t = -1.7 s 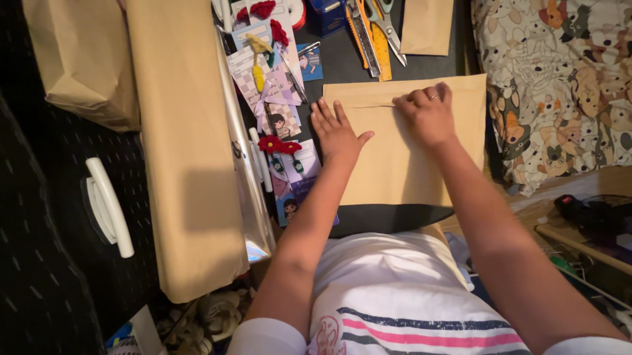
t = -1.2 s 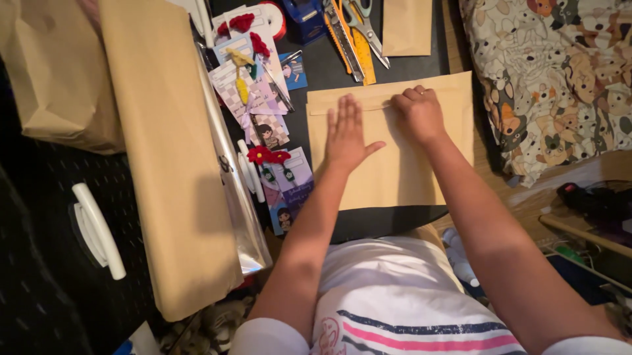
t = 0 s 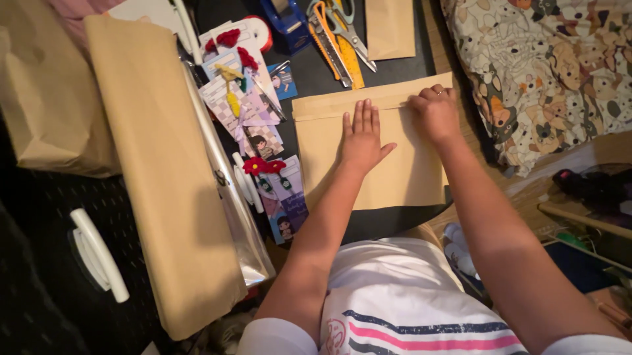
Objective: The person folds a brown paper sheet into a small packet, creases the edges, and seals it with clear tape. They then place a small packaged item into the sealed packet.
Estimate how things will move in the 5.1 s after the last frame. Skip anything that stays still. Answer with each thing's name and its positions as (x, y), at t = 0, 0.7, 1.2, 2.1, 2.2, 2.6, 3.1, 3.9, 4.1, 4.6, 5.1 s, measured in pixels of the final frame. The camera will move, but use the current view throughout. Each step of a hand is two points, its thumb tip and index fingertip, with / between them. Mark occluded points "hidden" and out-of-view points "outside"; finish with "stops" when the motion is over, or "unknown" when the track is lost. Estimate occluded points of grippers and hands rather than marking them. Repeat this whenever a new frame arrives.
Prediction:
left hand: (394, 145)/(372, 106) (387, 156)/(380, 108) (398, 155)/(382, 111) (386, 136)/(391, 99) (392, 145)/(391, 101) (406, 153)/(407, 101) (401, 157)/(410, 102) (373, 145)/(349, 106) (346, 144)/(313, 113) (339, 140)/(336, 125) (349, 125)/(338, 105)
right hand: (415, 110)/(410, 105) (393, 130)/(388, 104) (404, 128)/(429, 102) (402, 129)/(412, 107) (410, 121)/(413, 123) (434, 98)/(433, 104) (413, 125)/(409, 98) (407, 131)/(404, 102) (374, 156)/(377, 119) (364, 146)/(368, 120) (396, 48)/(419, 33)

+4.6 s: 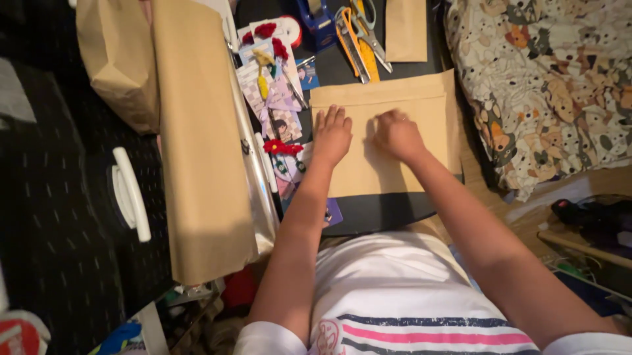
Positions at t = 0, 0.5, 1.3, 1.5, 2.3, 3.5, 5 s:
brown paper sheet: (383, 148) (377, 147) (379, 147) (376, 149) (386, 149) (382, 136) (380, 134)
small brown wrapped package: (406, 28) (406, 28) (425, 4) (380, 60) (386, 146) (371, 146) (372, 140)
left hand: (350, 134)/(348, 120) (360, 121)/(352, 102) (355, 118)/(353, 110) (335, 98)/(332, 97) (343, 137)/(336, 131) (359, 150)/(361, 126) (352, 157)/(354, 151)
right hand: (372, 141)/(378, 118) (408, 59)/(430, 48) (417, 54)/(426, 43) (423, 101)/(420, 86) (396, 107)/(395, 96) (385, 149)/(377, 127) (387, 150)/(384, 140)

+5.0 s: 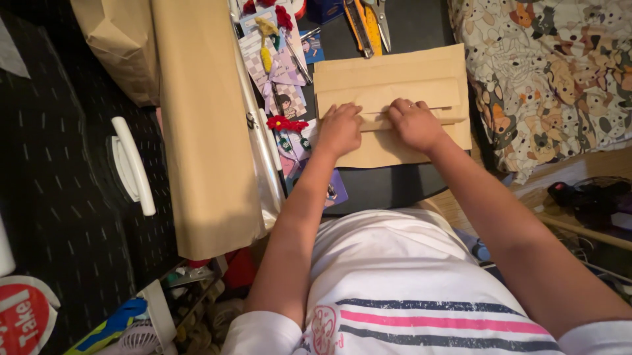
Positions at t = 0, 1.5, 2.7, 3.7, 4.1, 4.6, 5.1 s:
small brown wrapped package: (380, 112) (379, 108) (400, 28) (388, 26) stops
left hand: (357, 130)/(360, 124) (372, 117)/(368, 94) (350, 99)/(355, 83) (351, 158)/(353, 127) (341, 121)/(335, 119) (356, 123)/(355, 107) (373, 148)/(376, 121)
right hand: (394, 124)/(391, 114) (389, 108)/(396, 110) (437, 9)/(434, 1) (389, 157)/(379, 129) (383, 143)/(389, 128) (393, 122)/(399, 112) (387, 78)/(381, 63)

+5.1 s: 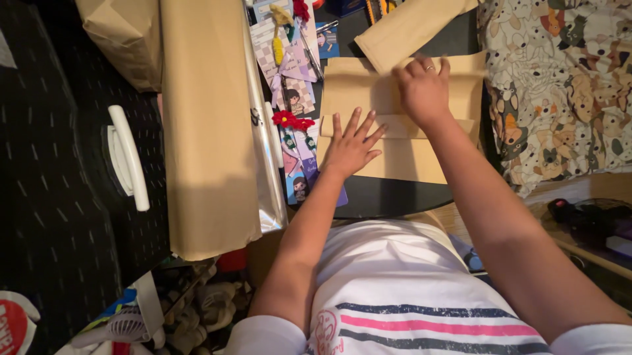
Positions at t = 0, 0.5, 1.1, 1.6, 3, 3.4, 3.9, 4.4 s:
left hand: (380, 151)/(384, 125) (367, 140)/(369, 122) (372, 148)/(371, 123) (379, 155)/(379, 125) (367, 153)/(342, 126) (413, 146)/(425, 134) (421, 138)/(406, 113) (411, 133)/(404, 125)
right hand: (401, 82)/(396, 66) (387, 121)/(374, 101) (378, 136)/(377, 121) (389, 130)/(404, 116) (409, 161)/(424, 126) (436, 151)/(441, 136) (452, 138)/(460, 140) (454, 137)/(462, 146)

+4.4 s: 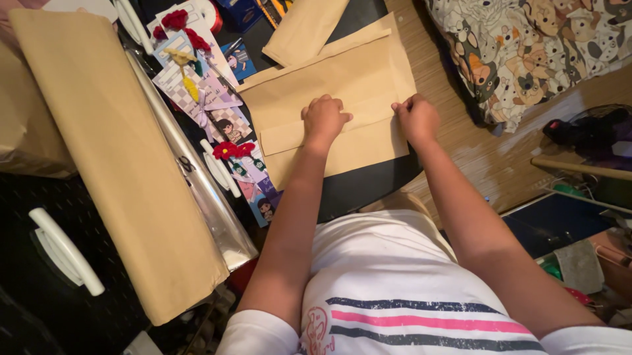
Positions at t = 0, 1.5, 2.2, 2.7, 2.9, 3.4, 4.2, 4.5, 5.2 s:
brown paper sheet: (322, 97) (330, 122) (324, 141) (321, 97) (330, 114) stops
left hand: (350, 118)/(341, 112) (359, 151)/(349, 130) (316, 166)/(290, 141) (319, 156)/(310, 133) (314, 131)/(310, 121) (325, 125)/(324, 117) (335, 133)/(322, 99) (337, 136)/(321, 96) (336, 134)/(332, 109)
right hand: (394, 105)/(406, 110) (367, 114)/(366, 97) (305, 164)/(301, 138) (360, 90)/(361, 86) (358, 97)/(360, 90) (353, 99)/(357, 102) (378, 92)/(382, 99) (384, 88)/(385, 92) (385, 96)/(394, 96)

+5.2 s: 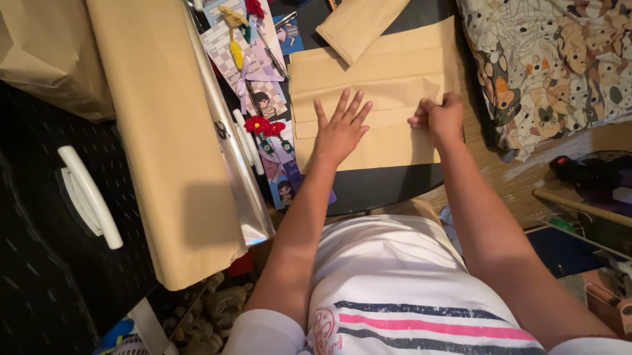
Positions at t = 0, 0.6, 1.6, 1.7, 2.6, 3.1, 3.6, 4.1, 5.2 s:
brown paper sheet: (367, 106) (376, 107) (373, 107) (373, 107) (371, 96) (383, 82) (377, 55) (344, 49) (285, 16)
left hand: (367, 128)/(369, 102) (369, 130)/(369, 110) (368, 131)/(368, 105) (367, 131)/(367, 105) (343, 104)/(327, 80) (363, 90)/(363, 74) (362, 75)/(360, 60) (338, 24)/(336, 13) (285, 11)/outside
right hand: (424, 100)/(434, 102) (374, 110)/(368, 85) (390, 101)/(401, 73) (391, 100)/(400, 73) (394, 102)/(413, 69) (429, 81)/(484, 51) (394, 13)/(396, 4) outside outside

